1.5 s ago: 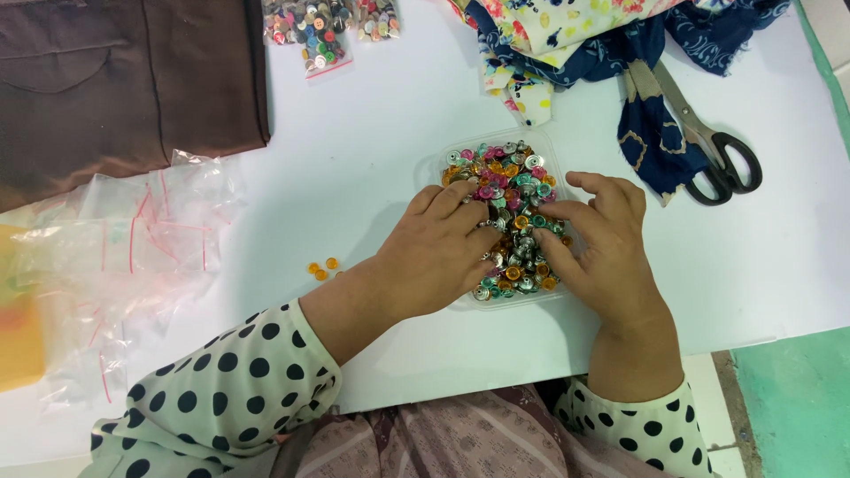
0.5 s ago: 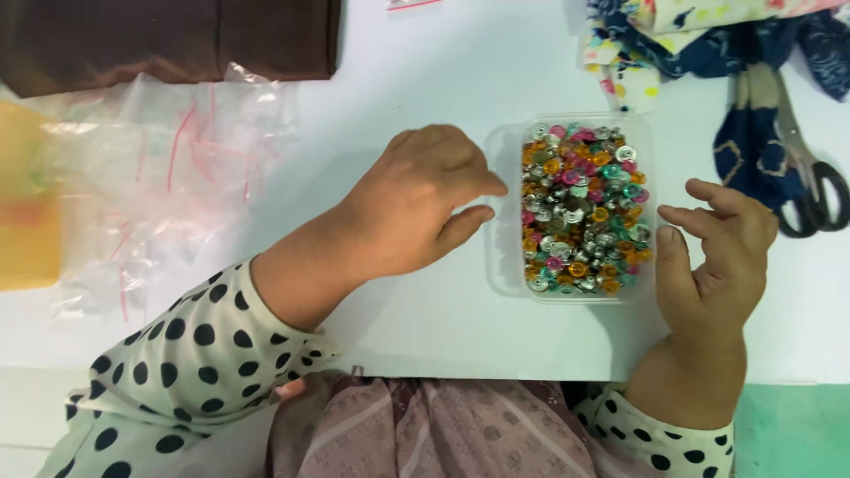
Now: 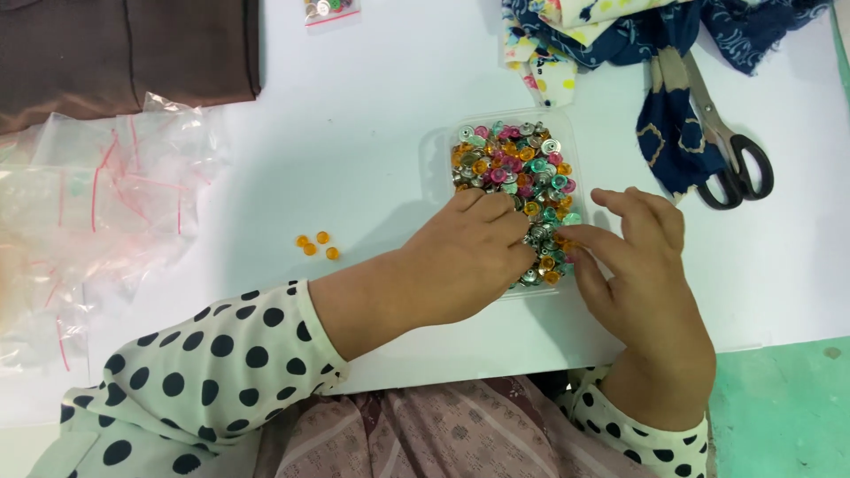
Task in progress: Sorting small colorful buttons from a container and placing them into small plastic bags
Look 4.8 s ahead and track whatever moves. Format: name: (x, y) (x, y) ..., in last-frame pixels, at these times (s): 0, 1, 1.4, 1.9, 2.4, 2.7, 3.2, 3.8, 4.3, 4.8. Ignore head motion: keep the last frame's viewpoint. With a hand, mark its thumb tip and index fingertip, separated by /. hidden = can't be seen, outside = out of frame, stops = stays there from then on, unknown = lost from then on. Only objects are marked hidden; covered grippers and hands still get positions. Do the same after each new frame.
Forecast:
orange button: hidden (389, 316) (340, 269) stops
orange button: hidden hidden hidden hidden hidden hidden hidden hidden (467, 309) (327, 236)
left hand: (508, 253)/(505, 262) (319, 270)/(330, 269) (315, 283)/(316, 281) (304, 264)/(307, 264) (325, 276)/(328, 273) (423, 275)/(423, 277) (477, 247)/(457, 249) (467, 242)/(458, 246) (309, 267)/(310, 264) (282, 239)/(280, 236)
right hand: (581, 244)/(565, 230) (387, 321)/(385, 308) (335, 269)/(335, 261) (344, 272)/(344, 263) (401, 327)/(407, 320) (595, 286)/(598, 281) (572, 247)/(569, 232) (567, 245)/(573, 235) (462, 311)/(468, 299) (327, 234)/(323, 224)

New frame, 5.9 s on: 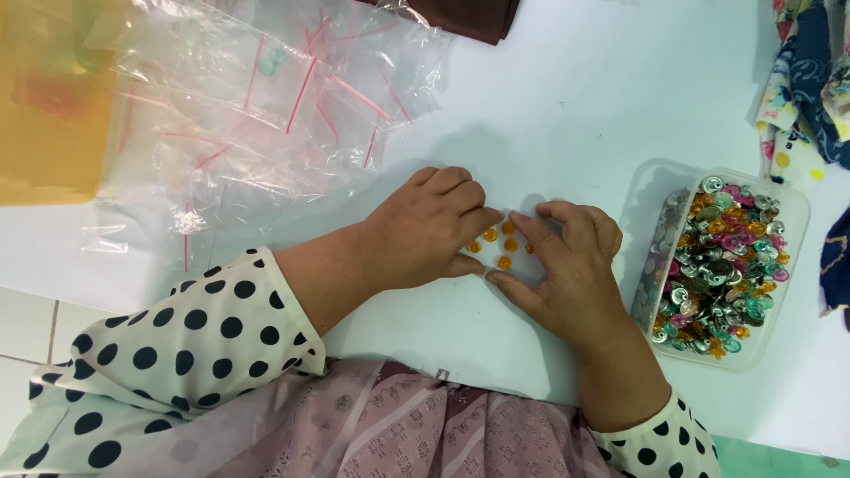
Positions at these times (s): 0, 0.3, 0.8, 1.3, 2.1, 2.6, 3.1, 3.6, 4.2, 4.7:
bunch of orange buttons: (498, 242) (497, 249) (517, 254) (495, 243) stops
orange button: hidden hidden hidden hidden hidden hidden (527, 304) (521, 263) (521, 267) hidden
orange button: hidden hidden hidden hidden hidden hidden (477, 219) (460, 230) (459, 236) hidden
left hand: (479, 268)/(488, 217) (484, 268)/(485, 234) (504, 288)/(513, 246) (630, 326)/(650, 331) (661, 306)/(645, 308) (667, 307)/(666, 322) (463, 222)/(468, 210) (447, 220)/(447, 216) (444, 242)/(452, 228) (462, 264)/(472, 223)
right hand: (492, 271)/(514, 215) (495, 267)/(509, 231) (515, 311)/(530, 277) (814, 391)/(788, 371) (724, 336)/(732, 332) (736, 345)/(759, 346) (533, 299)/(532, 299) (524, 263)/(529, 257) (521, 268)/(535, 238) (490, 270)/(504, 222)

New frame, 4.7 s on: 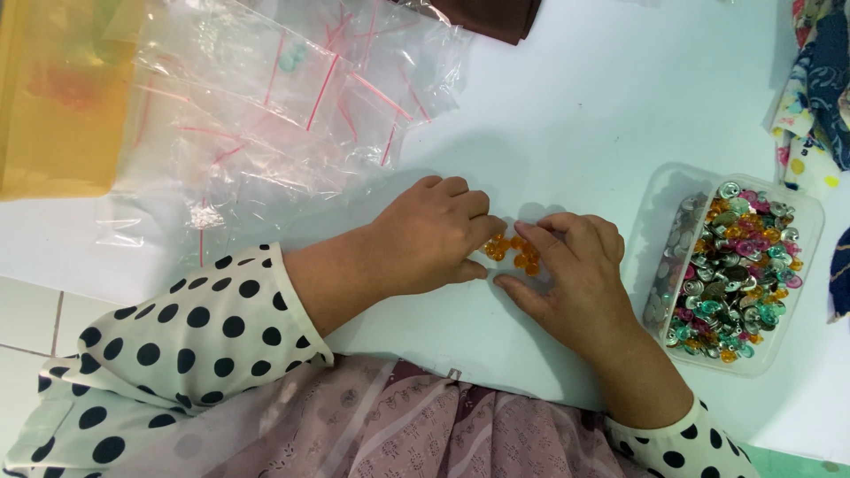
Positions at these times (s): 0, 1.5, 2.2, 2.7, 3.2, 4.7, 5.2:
small clear zip bag with red seal: hidden hidden (356, 87) (309, 67) (420, 87) (546, 168) (538, 165)
bunch of orange buttons: (511, 251) (504, 249) (493, 251) stops
left hand: (478, 267)/(488, 226) (476, 257)/(474, 225) (411, 349)/(399, 323) (337, 326)/(318, 304) (348, 298)/(334, 284) (563, 215)/(574, 133) (559, 211)/(565, 135)
right hand: (504, 273)/(520, 226) (509, 264)/(516, 233) (448, 283)/(453, 266) (336, 109)/(281, 89) (460, 148)/(469, 145) (567, 239)/(572, 223) (529, 266)/(526, 246)

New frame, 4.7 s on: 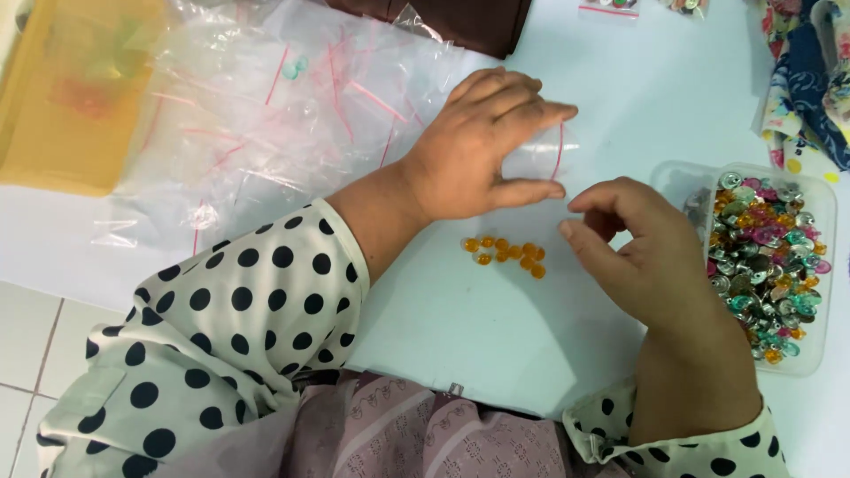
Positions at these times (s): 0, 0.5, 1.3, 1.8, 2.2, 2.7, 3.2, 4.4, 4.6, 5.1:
small clear zip bag with red seal: (542, 153) (533, 146) (537, 216) (508, 149) (521, 179) (536, 215) (519, 153) (486, 93) (509, 126) (514, 153)
bunch of orange buttons: (506, 254) (506, 254) (506, 254) (506, 254) (506, 254) (506, 254) (506, 254) (506, 254) (506, 254) (503, 162)
left hand: (563, 196)/(566, 113) (559, 188)/(557, 111) (552, 264)/(576, 190) (536, 188)/(539, 114) (547, 220)/(555, 149) (557, 258)/(570, 191) (544, 189)/(550, 134) (507, 115)/(511, 72) (528, 162)/(536, 105) (537, 197)/(542, 132)
right hand: (570, 229)/(573, 212) (533, 267)/(529, 246) (582, 224)/(600, 210) (519, 282)/(519, 235) (541, 255)/(529, 247) (570, 220)/(595, 188) (508, 256)/(500, 242) (544, 244)/(542, 231) (492, 286)/(495, 261) (490, 281)/(482, 273)

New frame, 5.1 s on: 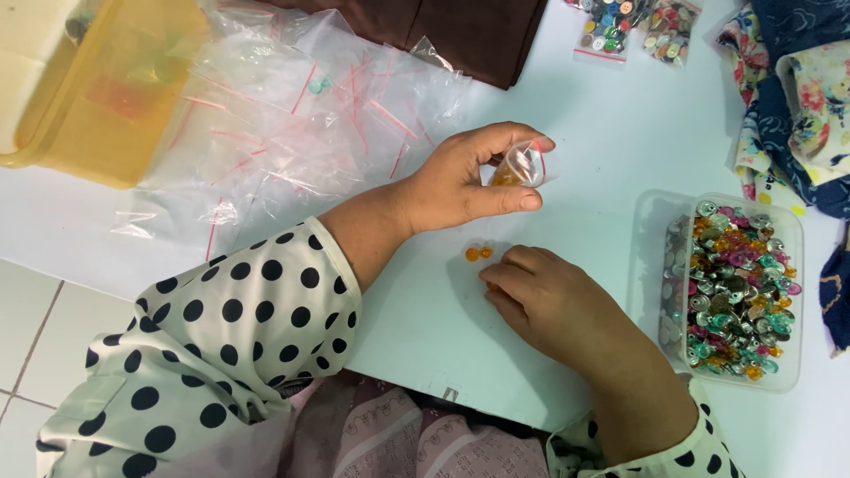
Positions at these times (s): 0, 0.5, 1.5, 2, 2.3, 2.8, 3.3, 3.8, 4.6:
small clear zip bag with red seal: (519, 167) (520, 187) (531, 227) (501, 129) (517, 160) (538, 231) (522, 172) (564, 202) (579, 189)
bunch of orange buttons: (506, 179) (505, 193) (515, 232) (519, 235) (522, 237) (526, 239) (505, 184) (547, 233) (554, 216)
left hand: (539, 206)/(545, 150) (542, 228)/(553, 164) (549, 266)/(568, 205) (519, 156)/(517, 111) (529, 194)/(536, 140) (555, 272)/(567, 207) (547, 210)/(541, 135) (561, 209)/(557, 171) (549, 216)/(554, 198)
right hand: (491, 288)/(484, 280) (543, 259)/(536, 246) (568, 238)/(560, 249) (487, 281)/(456, 252) (510, 284)/(469, 271) (585, 243)/(586, 244) (524, 250)/(562, 216) (565, 218)/(575, 223) (556, 223)/(585, 192)

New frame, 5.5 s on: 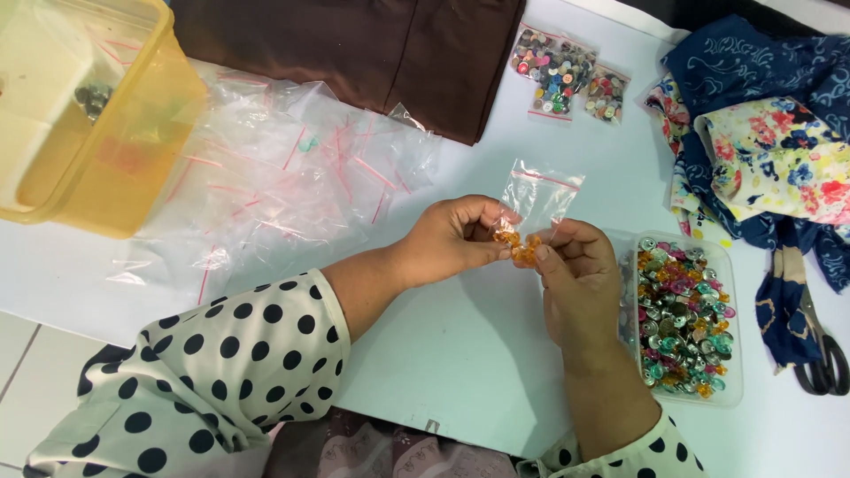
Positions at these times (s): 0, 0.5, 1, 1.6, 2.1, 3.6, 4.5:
small clear zip bag with red seal: (535, 212) (531, 218) (525, 249) (523, 259) (520, 258) (517, 256) (511, 255)
bunch of orange buttons: (519, 248) (515, 254) (511, 276) (506, 283) (507, 281) (499, 276) (495, 274)
left hand: (514, 253)/(518, 223) (509, 239)/(512, 225) (520, 256)/(522, 246) (515, 249)/(512, 239) (514, 241)/(518, 233) (505, 234)/(514, 236) (501, 232)/(511, 239)
right hand: (534, 247)/(554, 225) (537, 248)/(554, 229) (531, 252)/(540, 243) (522, 261)/(534, 255) (529, 251)/(533, 250) (558, 237)/(557, 240) (552, 239)/(552, 242)

